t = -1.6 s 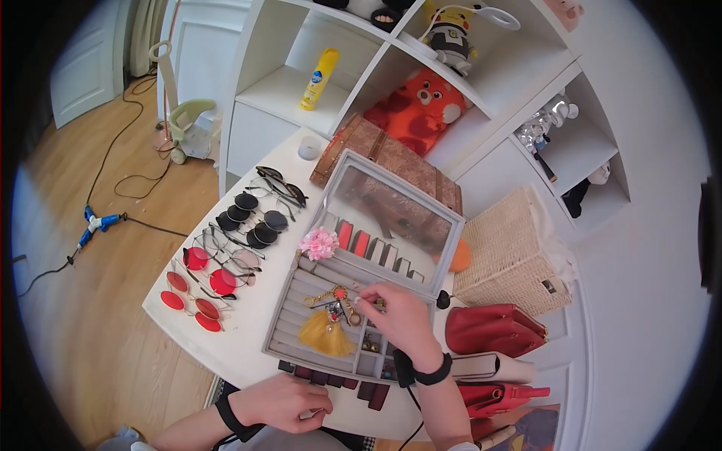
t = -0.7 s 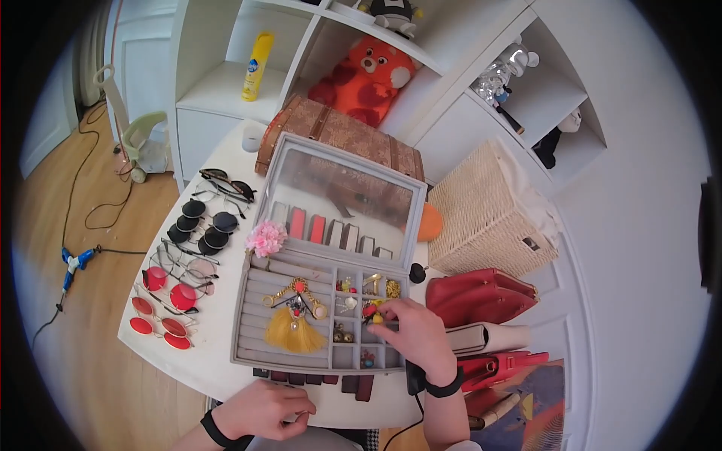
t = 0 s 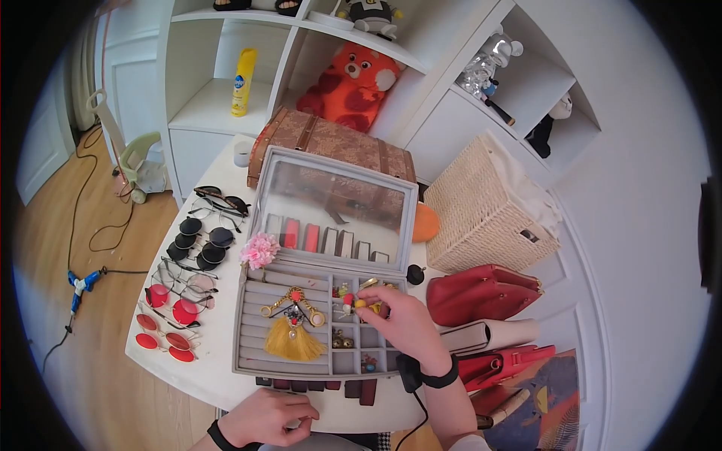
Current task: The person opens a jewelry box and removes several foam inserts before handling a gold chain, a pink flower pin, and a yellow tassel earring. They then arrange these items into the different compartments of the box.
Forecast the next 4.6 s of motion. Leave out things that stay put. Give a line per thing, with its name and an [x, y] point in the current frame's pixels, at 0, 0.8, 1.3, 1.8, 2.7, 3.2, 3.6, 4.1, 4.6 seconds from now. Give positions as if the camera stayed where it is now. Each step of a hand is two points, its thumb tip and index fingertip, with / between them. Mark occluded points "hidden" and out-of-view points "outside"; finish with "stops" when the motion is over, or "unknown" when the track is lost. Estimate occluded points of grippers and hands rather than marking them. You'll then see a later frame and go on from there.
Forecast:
red and yellow pom-pom earring: [353, 301] [349, 311] [349, 311] [349, 311] [356, 315] [385, 328] [372, 334] stops
yellow and turquoise tassel earring: [370, 314] [370, 314] [387, 304] [385, 311] [378, 314] stops
right hand: [363, 311]/[363, 293] [382, 311]/[385, 309] [394, 304]/[400, 299] [373, 313]/[378, 302] [367, 323]/[364, 307] [393, 338]/[393, 322] [382, 340]/[385, 330] [410, 287]/[410, 271] [371, 286]/[367, 282]

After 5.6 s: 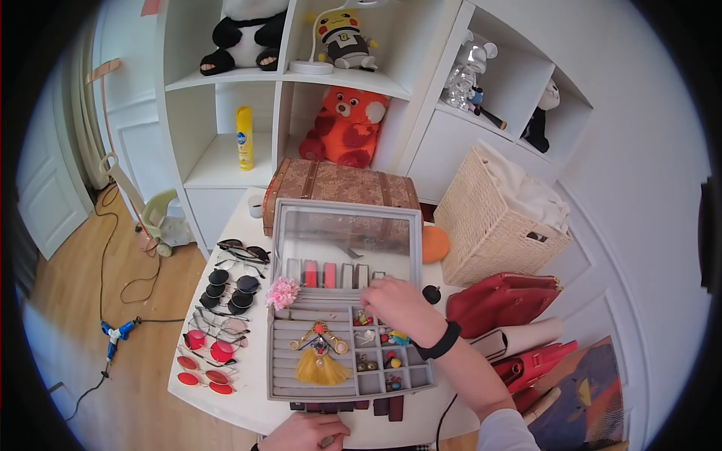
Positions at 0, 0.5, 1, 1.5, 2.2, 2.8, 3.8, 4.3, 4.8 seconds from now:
left hand: [338, 438]/[345, 434] [341, 439]/[348, 436] [342, 439]/[350, 437] [341, 439]/[349, 438] [342, 439]/[348, 437] [336, 441]/[342, 437] [262, 358]/[261, 353] [285, 358]/[282, 349] [283, 339]/[279, 338]
right hand: [371, 307]/[371, 304] [366, 312]/[363, 308] [372, 313]/[366, 310] [379, 304]/[376, 301] [369, 307]/[370, 306] [373, 311]/[374, 311] [294, 345]/[295, 339] [352, 333]/[348, 324] [447, 318]/[446, 306]

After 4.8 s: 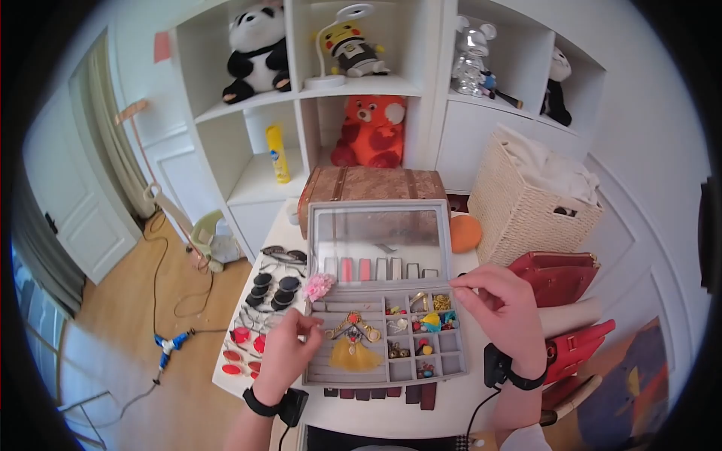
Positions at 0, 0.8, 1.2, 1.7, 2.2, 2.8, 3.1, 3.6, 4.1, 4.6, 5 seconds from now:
gold bracelet watch: [419, 301] [419, 301] [419, 301] [419, 301] [419, 301] [419, 301] [419, 301] [417, 299] [417, 298] [404, 278] [397, 269]
left hand: [315, 327]/[311, 326] [323, 335]/[321, 326] [322, 338]/[321, 329] [325, 336]/[325, 325] [328, 334]/[327, 327] [333, 342]/[342, 331] [468, 450]/[467, 438] outside/[473, 448] [362, 320]/[370, 303] [385, 297]/[384, 266] [388, 282]/[392, 269]
right hand: [458, 295]/[456, 283] [528, 267]/[529, 254] [522, 260]/[523, 249] [517, 263]/[519, 251] [514, 265]/[515, 255] [507, 270]/[508, 258] [477, 273]/[471, 257] [425, 303]/[416, 291] [425, 298]/[423, 290] [411, 277]/[415, 268] [409, 269]/[411, 261]

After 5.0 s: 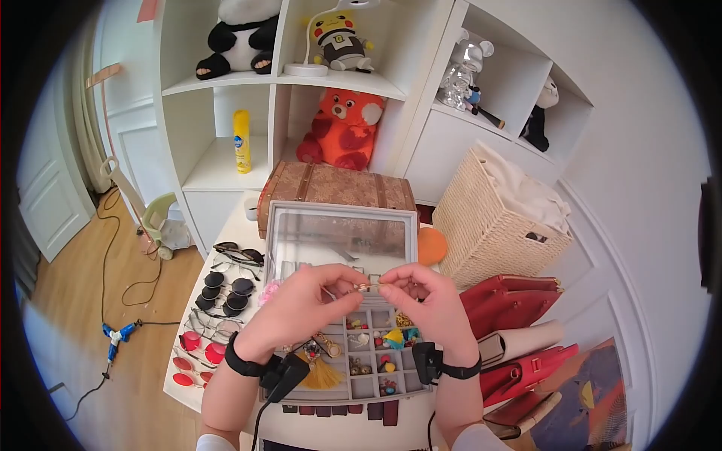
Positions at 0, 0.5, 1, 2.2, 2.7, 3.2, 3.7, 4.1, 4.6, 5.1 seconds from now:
gold bracelet watch: [368, 286] [363, 287] [365, 278] [362, 301] [372, 293] [370, 288] [367, 286] [364, 282] [367, 295] [375, 314]
left hand: [361, 302]/[364, 288] [347, 297]/[349, 280] [345, 281]/[344, 268] [360, 314]/[372, 281] [358, 306]/[366, 278] [351, 305]/[364, 269] [350, 303]/[362, 266] [350, 303]/[354, 271] [345, 284]/[351, 270] [357, 319]/[367, 301]
right hand: [383, 289]/[384, 279] [379, 302]/[379, 288] [380, 286]/[389, 280] [380, 316]/[380, 298] [390, 306]/[389, 291] [392, 295]/[391, 282] [394, 291]/[403, 279] [392, 289]/[397, 279] [386, 303]/[379, 299] [402, 306]/[384, 303]

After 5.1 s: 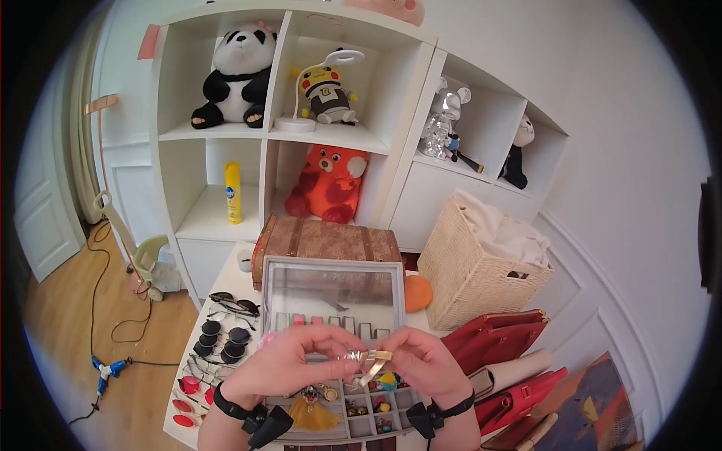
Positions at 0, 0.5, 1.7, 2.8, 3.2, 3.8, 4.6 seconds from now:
gold bracelet watch: [369, 360] [360, 347] [380, 343] [375, 348] stops
left hand: [354, 366]/[361, 350] [339, 366]/[348, 320] [353, 375]/[381, 323] [370, 357]/[376, 332] [367, 354]/[376, 352] [367, 355]/[368, 346] [367, 358]/[366, 352]
right hand: [392, 352]/[376, 350] [392, 360]/[390, 340] [376, 358]/[384, 339] [381, 352]/[378, 344] [383, 355]/[378, 342] [382, 353]/[385, 343] [380, 354]/[385, 346]

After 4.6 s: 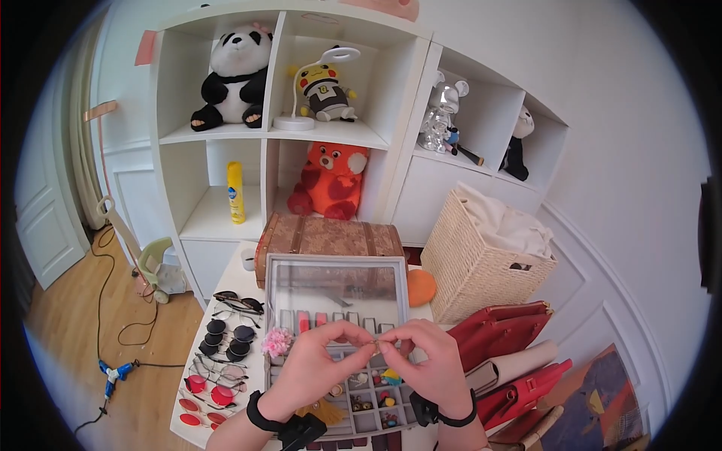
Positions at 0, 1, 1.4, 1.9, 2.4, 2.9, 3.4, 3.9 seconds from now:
gold bracelet watch: [376, 344] [375, 343] [370, 343] [373, 343] [372, 340] [375, 343] [378, 347] [376, 362]

